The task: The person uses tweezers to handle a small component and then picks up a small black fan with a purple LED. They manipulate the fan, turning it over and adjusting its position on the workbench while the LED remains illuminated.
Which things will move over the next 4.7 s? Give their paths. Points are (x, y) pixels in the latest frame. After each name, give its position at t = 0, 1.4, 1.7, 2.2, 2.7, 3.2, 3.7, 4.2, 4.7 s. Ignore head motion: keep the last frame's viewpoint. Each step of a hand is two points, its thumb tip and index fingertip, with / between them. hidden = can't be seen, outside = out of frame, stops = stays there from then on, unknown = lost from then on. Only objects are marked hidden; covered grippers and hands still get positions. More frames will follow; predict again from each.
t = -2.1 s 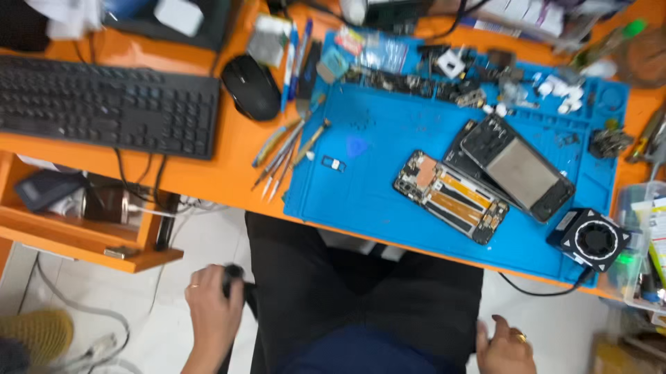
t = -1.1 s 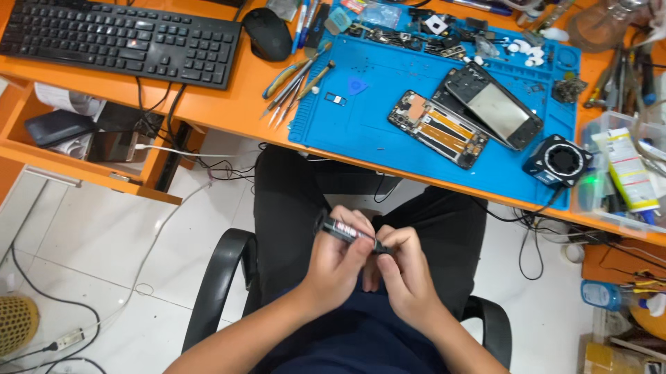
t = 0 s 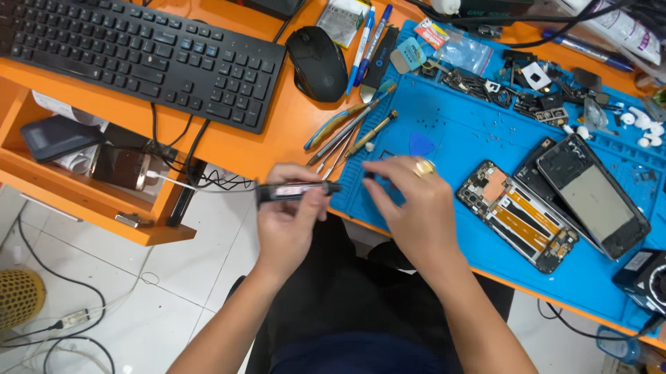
black glue syringe tube: (295, 191) (524, 249) (538, 238) (541, 216) (513, 234) (461, 274) (451, 281) (446, 277) (452, 276)
small black cap: (368, 175) (298, 125) stops
white-tipped tweezers: (341, 148) (356, 136) (347, 141) (375, 222) (462, 304) (375, 265) stops
left hand: (319, 185)/(316, 180) (341, 158)/(337, 156) (335, 163)/(324, 170) (400, 222)/(385, 208) (475, 303)/(477, 295) (367, 261)/(374, 256) (374, 263)/(384, 261) (373, 263)/(386, 255) (372, 265)/(379, 259)
right hand: (370, 180)/(363, 164) (509, 252)/(492, 237) (560, 232)/(517, 223) (570, 195)/(529, 196) (548, 229)/(504, 217) (438, 286)/(439, 257) (429, 290)/(434, 265) (423, 286)/(426, 262) (429, 282)/(442, 256)

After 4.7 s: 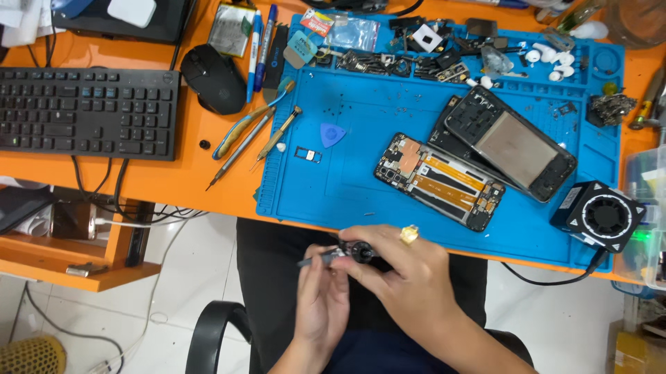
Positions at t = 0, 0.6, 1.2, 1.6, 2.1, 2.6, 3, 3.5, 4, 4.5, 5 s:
black glue syringe tube: (356, 251) (347, 221) (337, 223) (337, 223) (337, 223) (335, 221) (335, 221) (335, 224) (336, 226) (337, 232) (256, 174)
white-tipped tweezers: (321, 258) (222, 250) (252, 288) (258, 288) (221, 273) (227, 269) (251, 284) (243, 289) (217, 262) (216, 260) (149, 257)
left hand: (316, 259)/(324, 250) (223, 258)/(210, 244) (276, 283)/(255, 282) (282, 275)/(263, 278) (233, 279)/(209, 275) (237, 276)/(217, 266) (276, 282)/(255, 276) (258, 284)/(252, 276) (220, 269)/(200, 257) (222, 264)/(199, 254) (137, 263)/(129, 255)
right hand: (335, 263)/(343, 235) (330, 229)/(340, 208) (326, 233)/(339, 216) (325, 231)/(340, 216) (322, 233)/(340, 214) (323, 231)/(337, 214) (324, 232)/(339, 216) (322, 235)/(340, 217) (319, 239)/(337, 217) (316, 249)/(331, 223) (235, 193)/(246, 162)

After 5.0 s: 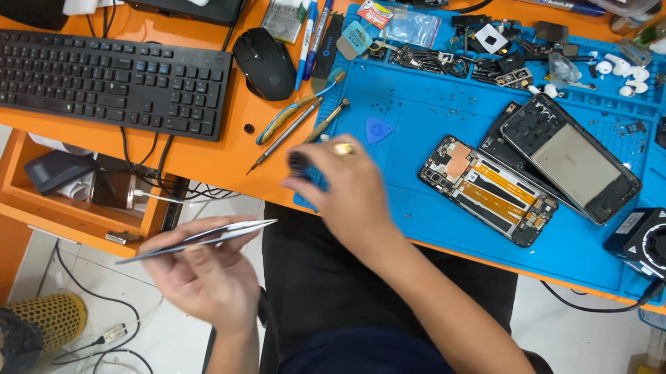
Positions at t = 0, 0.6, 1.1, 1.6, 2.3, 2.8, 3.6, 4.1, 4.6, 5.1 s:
black glue syringe tube: (305, 167) (273, 164) stops
white-tipped tweezers: (200, 240) (219, 256) (365, 252) (371, 248) (373, 248) (375, 250) (371, 247) stops
left hand: (191, 245)/(180, 236) (208, 261)/(196, 256) (374, 258)/(359, 251) (377, 258)/(367, 247) (380, 260)/(368, 247) (382, 261)/(372, 248) (373, 258)/(361, 248) stops
right hand: (282, 184)/(295, 155) (327, 182)/(334, 159) (411, 212)/(419, 206) (416, 228)/(418, 212) (409, 232)/(411, 215) stops

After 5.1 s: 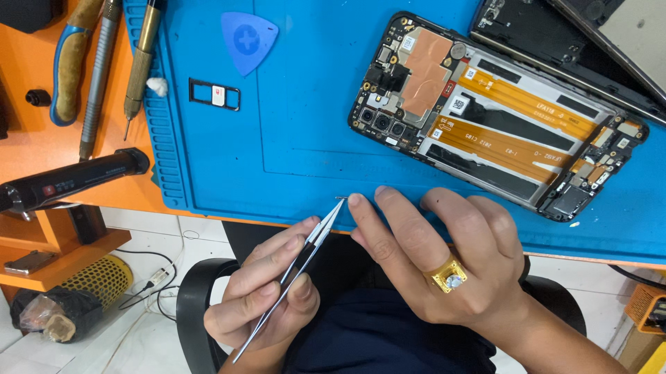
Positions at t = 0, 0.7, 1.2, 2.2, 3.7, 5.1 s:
white-tipped tweezers: (292, 274) (276, 272) (281, 279) (290, 279) (291, 280) (286, 281)
left hand: (304, 284)/(270, 288) (281, 283)/(245, 288) (295, 281)/(260, 288) (303, 281)/(266, 287) (304, 284)/(263, 293) (295, 283)/(254, 294)

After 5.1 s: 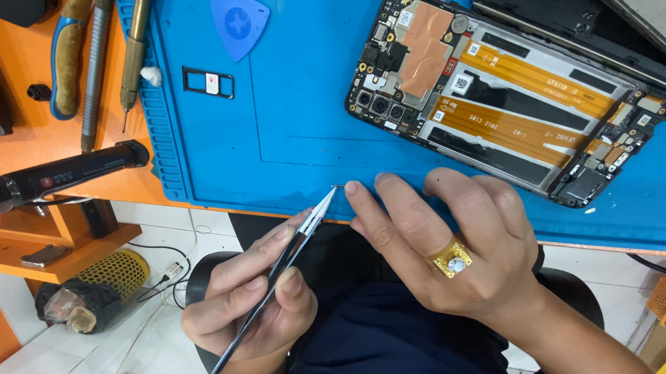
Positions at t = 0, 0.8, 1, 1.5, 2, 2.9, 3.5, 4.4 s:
white-tipped tweezers: (278, 275) (261, 268) (253, 261) (58, 337) (46, 177) (61, 161) stops
opened phone with orange flex cables: (504, 98) (504, 98) (504, 98) (504, 98) (504, 98) (504, 98) (504, 98) outside
left hand: (292, 277)/(251, 288) (267, 272)/(232, 280) (252, 271)/(218, 275) outside/(23, 358) (12, 195)/(16, 230) (39, 194)/(39, 192) (303, 244)/(307, 230) unknown
right hand: (354, 222)/(352, 182) (357, 225)/(353, 185) (355, 220)/(357, 186) (400, 263)/(400, 232) (579, 298)/(550, 295) outside unknown

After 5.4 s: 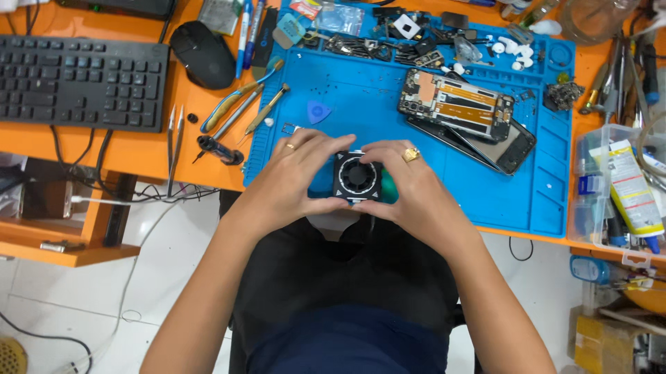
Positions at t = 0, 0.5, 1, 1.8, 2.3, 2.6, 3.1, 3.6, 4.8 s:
left hand: (347, 207)/(354, 142) (337, 206)/(348, 137) (341, 205)/(348, 137) (340, 203)/(345, 138) (340, 198)/(331, 134) (340, 197)/(331, 137) (347, 199)/(341, 148) (348, 202)/(339, 163) (341, 204)/(361, 195)
right hand: (355, 208)/(361, 164) (369, 212)/(380, 183) (367, 217)/(383, 186) (370, 215)/(382, 187) (392, 200)/(394, 179) (395, 198)/(396, 171) (352, 197)/(350, 146) (347, 205)/(345, 144) (373, 208)/(382, 159)

